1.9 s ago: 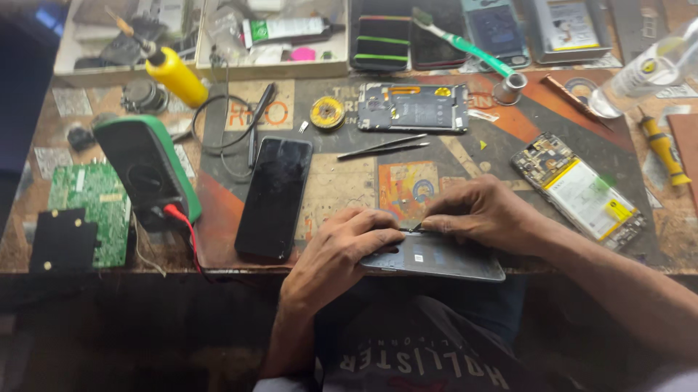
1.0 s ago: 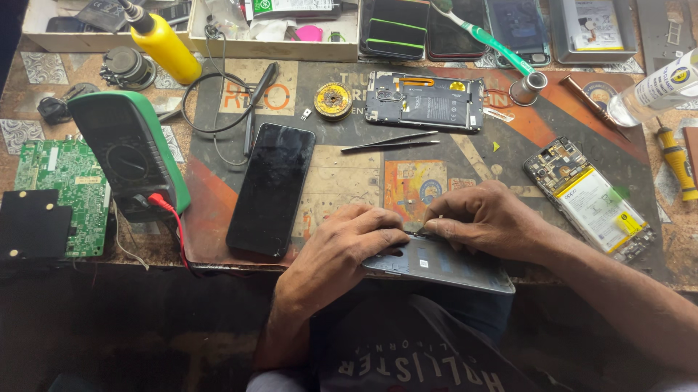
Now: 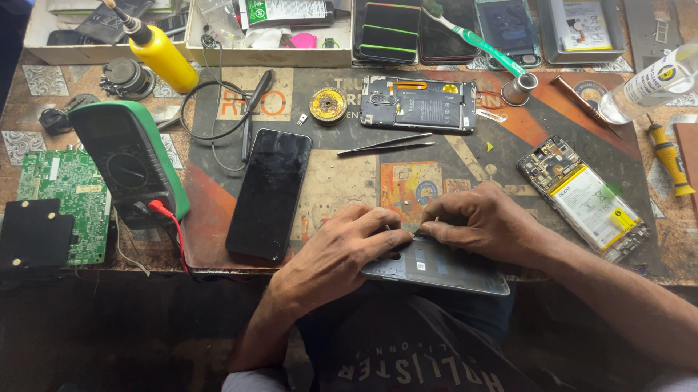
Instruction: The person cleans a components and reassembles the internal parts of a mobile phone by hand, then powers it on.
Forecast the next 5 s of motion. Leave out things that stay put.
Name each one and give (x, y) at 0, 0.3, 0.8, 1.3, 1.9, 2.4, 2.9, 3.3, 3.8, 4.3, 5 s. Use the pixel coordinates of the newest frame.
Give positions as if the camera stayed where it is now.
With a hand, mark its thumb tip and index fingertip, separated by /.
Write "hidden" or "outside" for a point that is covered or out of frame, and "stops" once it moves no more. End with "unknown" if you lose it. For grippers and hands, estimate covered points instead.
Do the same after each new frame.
small scalpel blade: (417, 232) (418, 232) (421, 232) (422, 231) (424, 230) (422, 230) (423, 229) (423, 227) (424, 228) (423, 225) (441, 209)

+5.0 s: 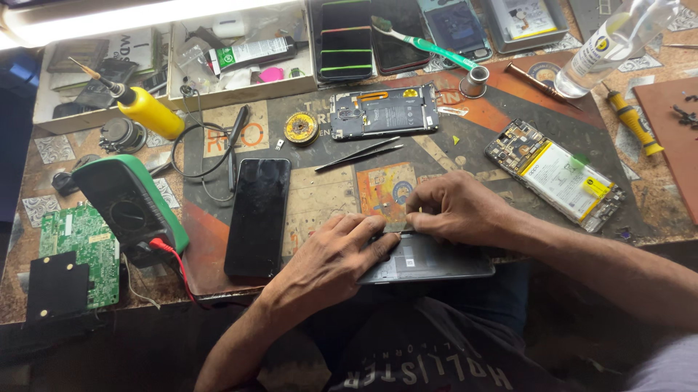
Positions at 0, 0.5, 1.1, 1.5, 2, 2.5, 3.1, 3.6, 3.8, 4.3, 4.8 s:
grey phone back cover: (423, 259) (419, 254) (413, 258) (415, 258) (407, 252) (363, 263) (346, 278) (364, 333) (368, 338) (358, 347) (362, 322)
opened phone with black battery: (384, 113) (384, 113) (384, 113) (384, 113) (384, 113) (384, 113) (384, 113) (387, 106) (389, 104) (379, 88) (401, 94)
left hand: (372, 259)/(394, 234) (365, 254)/(381, 236) (366, 258)/(374, 236) (362, 261)/(375, 236) (350, 261)/(362, 236) (334, 293)/(256, 217) (308, 291)/(279, 220) (324, 345)/(308, 255) (326, 349)/(314, 256) (314, 348)/(307, 256) (325, 326)/(311, 241)
right hand: (410, 220)/(408, 217) (424, 200)/(415, 183) (394, 232)/(393, 221) (400, 230)/(394, 224) (450, 281)/(433, 252) (423, 278)/(406, 262) (414, 140)/(398, 87) (411, 132)/(393, 75) (410, 122)/(401, 84) (415, 102)/(406, 91) (403, 108)/(390, 106)

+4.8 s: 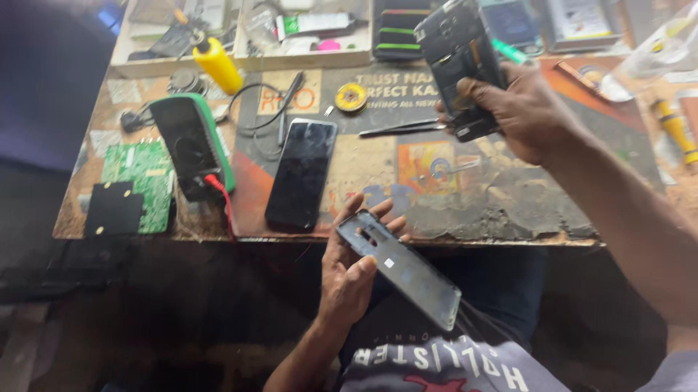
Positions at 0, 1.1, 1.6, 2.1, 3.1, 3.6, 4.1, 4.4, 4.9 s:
grey phone back cover: (400, 269) (382, 260) (385, 254) (386, 257) (387, 258) (386, 261) (389, 261) (386, 265) (393, 270)
opened phone with black battery: (464, 71) (477, 187) (475, 191) (471, 187) (471, 195) (470, 197) (475, 199) (476, 203) (472, 197)
left hand: (370, 260)/(359, 196) (345, 243)/(352, 178) (352, 238)/(354, 177) (357, 245)/(354, 180) (358, 249)/(354, 181) (357, 252)/(354, 183) (355, 253)/(354, 185) (356, 255)/(355, 186) (366, 267)/(356, 201)
right hand: (465, 82)/(451, 83) (490, 204)/(493, 171) (488, 204)/(504, 166) (465, 224)/(461, 208) (452, 187)/(440, 173) (469, 195)/(439, 175) (479, 190)/(442, 168) (498, 208)/(501, 168) (472, 231)/(492, 167)

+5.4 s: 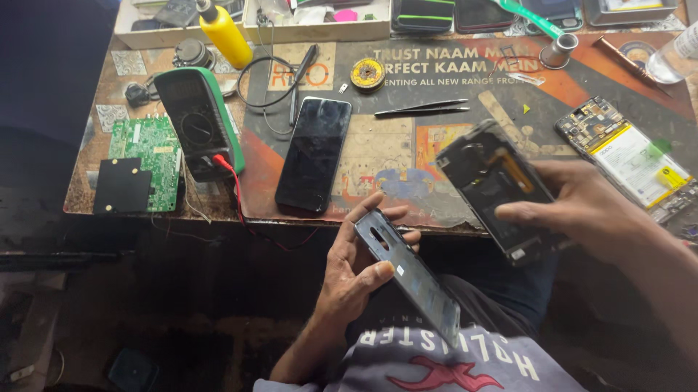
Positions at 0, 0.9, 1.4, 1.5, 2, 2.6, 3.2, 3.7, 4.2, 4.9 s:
grey phone back cover: (409, 278) (370, 314) (374, 314) (375, 314) (382, 313) (381, 306) (372, 321) (381, 299) (394, 303) (428, 308)
opened phone with black battery: (503, 193) (425, 292) (409, 294) (414, 294) (397, 294) (384, 306) (370, 323) (381, 301) (395, 307) (427, 310)
left hand: (386, 266)/(378, 196) (358, 303)/(353, 244) (367, 303)/(355, 246) (367, 305)/(355, 247) (376, 300)/(358, 248) (381, 308)/(357, 250) (369, 319)/(349, 252) (365, 292)/(363, 265) (377, 290)/(377, 275) (423, 288)/(427, 274)
right hand: (508, 215)/(505, 194) (451, 287)/(415, 269) (419, 298)/(401, 266) (423, 297)/(402, 266) (409, 302)/(393, 268) (390, 343)/(380, 275) (403, 288)/(386, 289) (402, 302)/(391, 281) (424, 314)/(409, 286) (463, 332)/(441, 302)

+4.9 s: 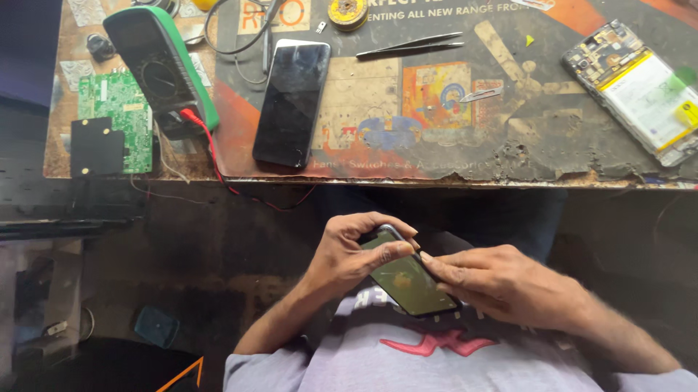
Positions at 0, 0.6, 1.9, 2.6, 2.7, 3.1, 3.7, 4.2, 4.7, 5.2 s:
grey phone back cover: (411, 270) (418, 269) (427, 261) (446, 222) (455, 215) (484, 187) (509, 166) (463, 134) (477, 117) (469, 96)
opened phone with black battery: (410, 272) (417, 271) (427, 263) (446, 225) (455, 218) (483, 189) (509, 168) (463, 136) (476, 120) (468, 100)
left hand: (405, 250)/(410, 235) (412, 240)/(417, 228) (435, 248)/(439, 225) (410, 233)/(413, 190) (423, 234)/(423, 198) (431, 222)/(435, 184) (445, 215)/(449, 184) (422, 166)/(448, 122) (414, 137)/(418, 111) (415, 108)/(421, 80)
right hand: (449, 293)/(424, 263) (452, 281)/(433, 253) (439, 272)/(432, 250) (467, 230)/(467, 207) (468, 224)/(470, 203) (490, 199)/(490, 183) (513, 177)/(505, 159) (481, 161)/(475, 120) outside outside

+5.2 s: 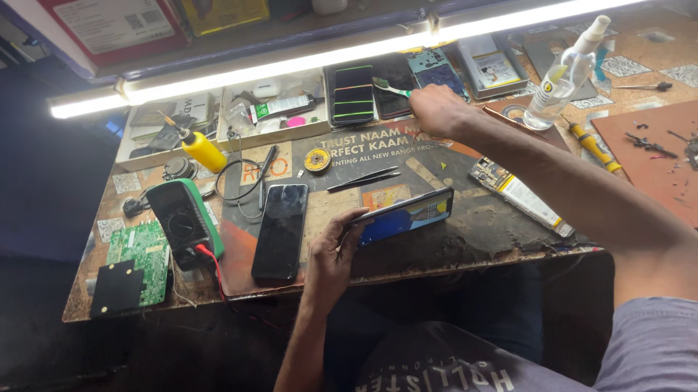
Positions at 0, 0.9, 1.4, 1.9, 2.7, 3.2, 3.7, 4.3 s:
small SIM tray: hidden hidden (422, 117) (438, 107) (427, 192) (429, 195) hidden hidden
right hand: (419, 116)/(423, 118) (432, 117)/(430, 106) (421, 106)/(419, 107) (436, 88)/(435, 89) (432, 189)/(428, 180) (438, 197)/(431, 188) (442, 209)/(427, 196) (445, 212)/(431, 196)

